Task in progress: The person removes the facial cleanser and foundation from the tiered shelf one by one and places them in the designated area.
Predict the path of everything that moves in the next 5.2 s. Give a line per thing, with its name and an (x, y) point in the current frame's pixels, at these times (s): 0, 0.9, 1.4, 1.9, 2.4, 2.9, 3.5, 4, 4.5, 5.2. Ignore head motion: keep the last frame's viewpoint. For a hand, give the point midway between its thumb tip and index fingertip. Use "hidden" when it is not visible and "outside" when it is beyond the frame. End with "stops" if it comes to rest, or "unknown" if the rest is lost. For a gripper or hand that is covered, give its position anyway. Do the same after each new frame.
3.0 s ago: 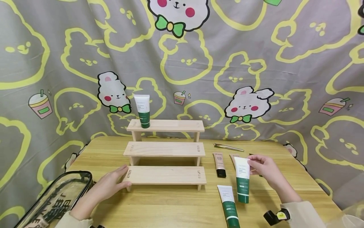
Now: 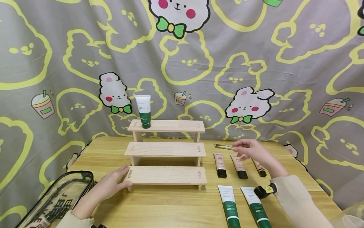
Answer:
white and green facial cleanser tube: (144, 112) (144, 112) (144, 112) (144, 112) (144, 112) (146, 112) (149, 114) (179, 121) (222, 142) hidden
right hand: (235, 148) (189, 114) (161, 106) (146, 99) (146, 99) (148, 99) (156, 103) (188, 109) (235, 130) unknown

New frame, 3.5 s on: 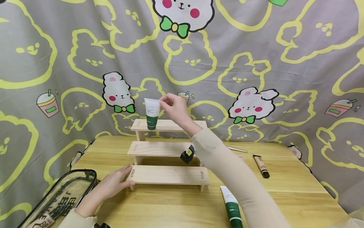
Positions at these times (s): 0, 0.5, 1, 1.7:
white and green facial cleanser tube: (152, 114) (182, 121) (225, 142) hidden
right hand: (159, 102) (192, 109) (238, 131) unknown

